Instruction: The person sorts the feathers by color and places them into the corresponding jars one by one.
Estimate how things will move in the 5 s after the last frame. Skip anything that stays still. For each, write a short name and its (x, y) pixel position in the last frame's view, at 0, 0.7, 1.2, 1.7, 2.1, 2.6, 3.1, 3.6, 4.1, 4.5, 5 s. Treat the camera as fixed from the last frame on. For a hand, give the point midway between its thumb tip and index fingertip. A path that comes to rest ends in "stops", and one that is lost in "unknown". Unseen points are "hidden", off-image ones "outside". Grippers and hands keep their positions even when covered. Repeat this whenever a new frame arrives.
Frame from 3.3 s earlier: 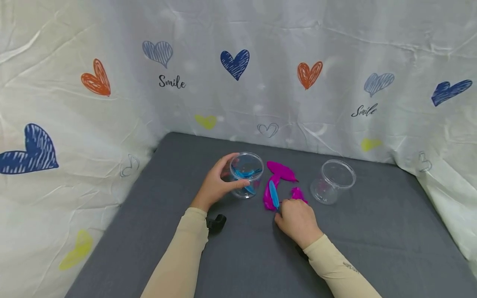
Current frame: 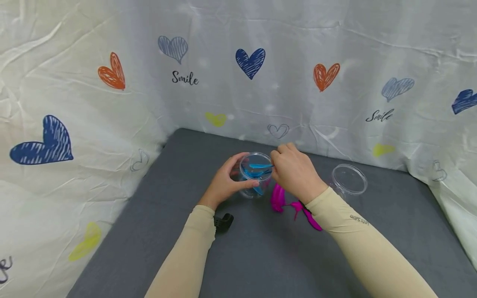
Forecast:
broad magenta feather: (289, 172) (289, 172) (289, 172) (289, 172) (289, 172) (289, 172) (289, 172) (294, 170) (299, 168) (304, 166) (315, 166)
left hand: (239, 166) (239, 166) (240, 166) (238, 165) (235, 164) (298, 167) (297, 177) (295, 180) (293, 179) (301, 167) (323, 153)
right hand: (261, 165) (253, 168) (274, 169) (336, 166) (348, 172) (336, 174) (334, 175) (333, 174) (334, 173) (333, 173) (327, 175)

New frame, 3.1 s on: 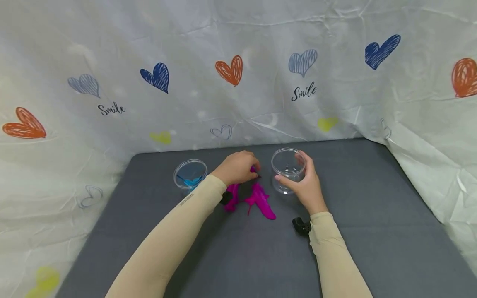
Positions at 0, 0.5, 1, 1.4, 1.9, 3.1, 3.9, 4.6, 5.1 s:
broad magenta feather: (254, 170) (253, 167) (252, 163) (251, 160) (246, 160) (276, 168) (275, 178) stops
left hand: (243, 173) (245, 176) (243, 175) (242, 162) (246, 146) (261, 153) (258, 159) (230, 179) (216, 198)
right hand: (273, 163) (273, 162) (273, 161) (271, 162) (266, 165) (262, 167) (264, 166) stops

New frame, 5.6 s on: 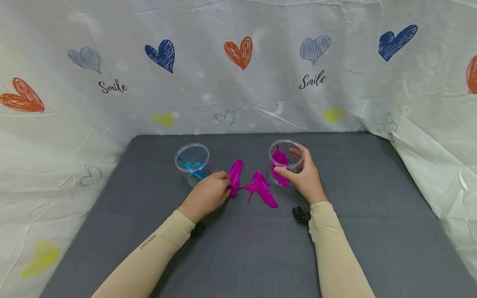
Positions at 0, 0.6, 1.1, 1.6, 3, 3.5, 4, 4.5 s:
curved magenta feather: (236, 177) (236, 176) (235, 178) (238, 170) (280, 156) (281, 156) (282, 162) (282, 166)
left hand: (217, 187) (216, 185) (217, 178) (222, 158) (262, 144) (265, 146) (262, 154) (245, 158)

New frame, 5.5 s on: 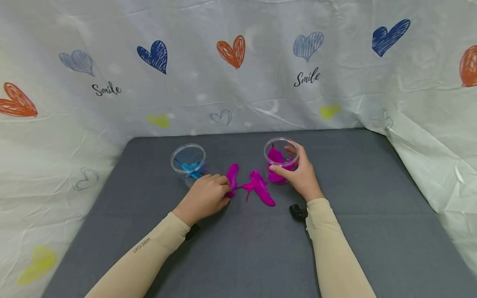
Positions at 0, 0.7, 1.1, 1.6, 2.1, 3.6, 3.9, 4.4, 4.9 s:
small magenta feather: (232, 178) (232, 176) (235, 171) (252, 149) (275, 147) (280, 160) (281, 160) hidden hidden
left hand: (215, 194) (214, 184) (214, 170) (224, 145) (248, 137) (261, 152) (257, 151) (242, 155) (236, 168)

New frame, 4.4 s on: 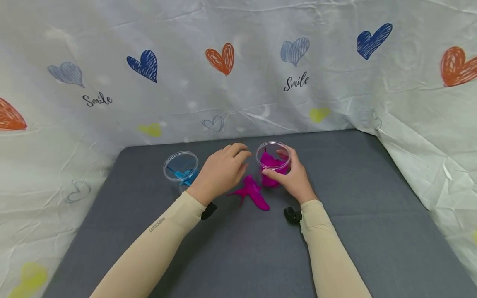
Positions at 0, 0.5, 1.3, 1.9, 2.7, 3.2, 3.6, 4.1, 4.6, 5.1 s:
long magenta feather: (256, 194) (256, 194) (256, 194) (256, 193) (253, 174) (260, 149) (266, 152) (269, 153) (273, 157) (275, 161)
left hand: (234, 160) (230, 173) (235, 177) (233, 177) (225, 157) (230, 134) (238, 137) (243, 140) (253, 146) (254, 152)

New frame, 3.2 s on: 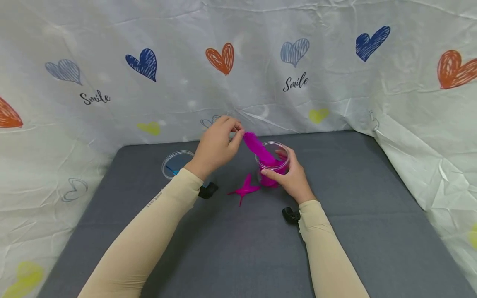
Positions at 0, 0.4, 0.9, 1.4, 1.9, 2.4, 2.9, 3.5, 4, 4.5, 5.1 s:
long magenta feather: (259, 149) (266, 152) (268, 153) (272, 157) (274, 161) (271, 163) hidden hidden hidden hidden hidden
thin magenta feather: (247, 190) (247, 190) (247, 190) (247, 190) (247, 190) (247, 190) (247, 190) (247, 190) (245, 190) (237, 180) (235, 164)
left hand: (229, 134) (238, 137) (242, 140) (252, 146) (254, 152) (245, 151) (223, 176) (215, 195) (216, 194) (213, 188) (209, 167)

